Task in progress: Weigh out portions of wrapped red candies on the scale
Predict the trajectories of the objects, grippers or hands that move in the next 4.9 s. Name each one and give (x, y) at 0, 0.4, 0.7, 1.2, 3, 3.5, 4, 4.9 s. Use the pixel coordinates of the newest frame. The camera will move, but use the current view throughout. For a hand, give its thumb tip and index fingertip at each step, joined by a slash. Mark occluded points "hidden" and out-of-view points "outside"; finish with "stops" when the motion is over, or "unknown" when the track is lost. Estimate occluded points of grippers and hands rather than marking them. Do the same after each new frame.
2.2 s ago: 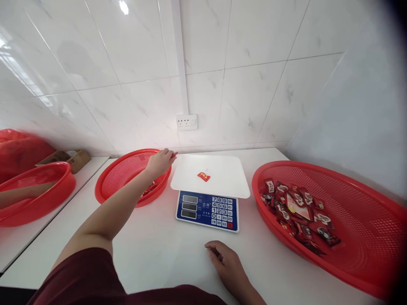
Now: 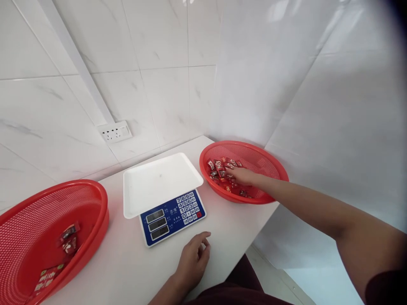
right hand: (233, 182)/(223, 176) (230, 167)/(229, 164) (227, 164)/(228, 165) (208, 162)/(206, 162) (216, 175)/(214, 165) (224, 162)/(219, 160) (232, 162)/(228, 160) (212, 172)/(209, 166)

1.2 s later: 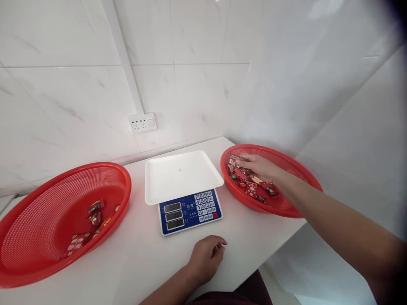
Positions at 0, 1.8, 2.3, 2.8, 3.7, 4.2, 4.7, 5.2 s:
right hand: (233, 162)/(230, 162) (236, 178)/(235, 166) (248, 165)/(242, 162) (256, 166)/(252, 164) (232, 173)/(229, 168) unknown

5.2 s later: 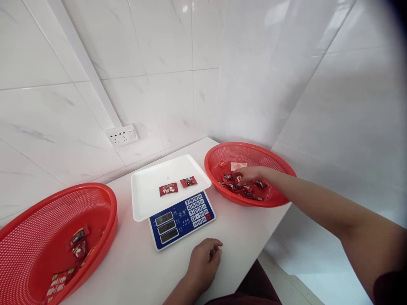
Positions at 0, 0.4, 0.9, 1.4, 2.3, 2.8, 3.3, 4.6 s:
handful of red and white candy packets: (238, 179) (240, 175) (202, 176) (180, 182) (175, 195) stops
handful of red patterned candy packets: hidden hidden hidden hidden hidden (246, 187) hidden (174, 184)
right hand: (240, 184)/(233, 178) (240, 180)/(238, 177) (193, 174)/(191, 170) (176, 181)/(173, 172) (200, 166)/(194, 160) (248, 192)/(242, 183) unknown

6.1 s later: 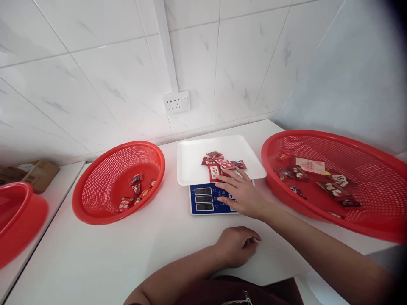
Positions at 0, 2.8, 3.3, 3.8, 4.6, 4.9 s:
small orange candy: hidden hidden hidden (288, 166) (233, 174) (234, 175)
right hand: (219, 196)/(215, 186) (303, 186)/(295, 179) (292, 163)/(283, 158) (289, 152)/(292, 164) (247, 182)/(239, 179) (252, 213)/(247, 209)

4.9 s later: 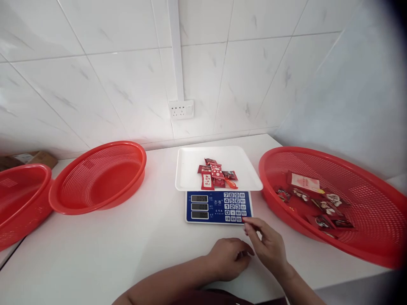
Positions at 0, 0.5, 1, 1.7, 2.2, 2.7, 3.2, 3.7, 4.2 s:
red plastic basket: (99, 177) (99, 177) (103, 177) (122, 190) stops
dark red candy packet with white lettering: (204, 169) (204, 169) (204, 169) (204, 169) (204, 169) (205, 169) (203, 169) (206, 169) (197, 164)
left hand: (248, 259)/(255, 258) (218, 219)/(219, 216) (135, 189)/(125, 183) (184, 187)/(179, 177) (213, 182)/(206, 175) (209, 177)/(203, 171) (200, 171)/(202, 169) (203, 174)/(205, 172) (189, 164)/(193, 159)
right hand: (247, 225)/(242, 220) (227, 243)/(222, 242) stops

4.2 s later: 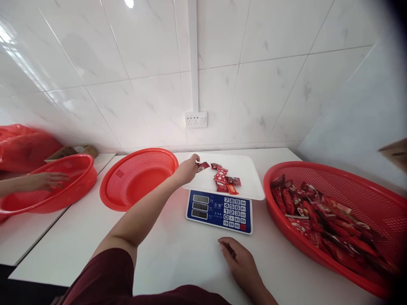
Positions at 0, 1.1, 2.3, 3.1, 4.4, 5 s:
dark red candy packet with white lettering: (203, 166) (153, 182) (153, 182) (153, 182) (153, 182) hidden
red and black candy packet: (233, 180) (233, 180) (233, 180) (231, 179) (156, 163) hidden
handful of red patterned candy packets: (220, 173) (222, 171) (161, 185) (161, 185) (161, 185) hidden
left hand: (195, 165)/(199, 161) (228, 177)/(224, 166) (223, 187)/(222, 169) (237, 185)/(232, 183) (162, 166)/(161, 162) (167, 184)/(172, 168)
right hand: (222, 244)/(218, 243) (222, 244)/(218, 243) (222, 245)/(217, 243) (222, 244)/(217, 243) (220, 248)/(218, 246) (229, 247)/(221, 243)

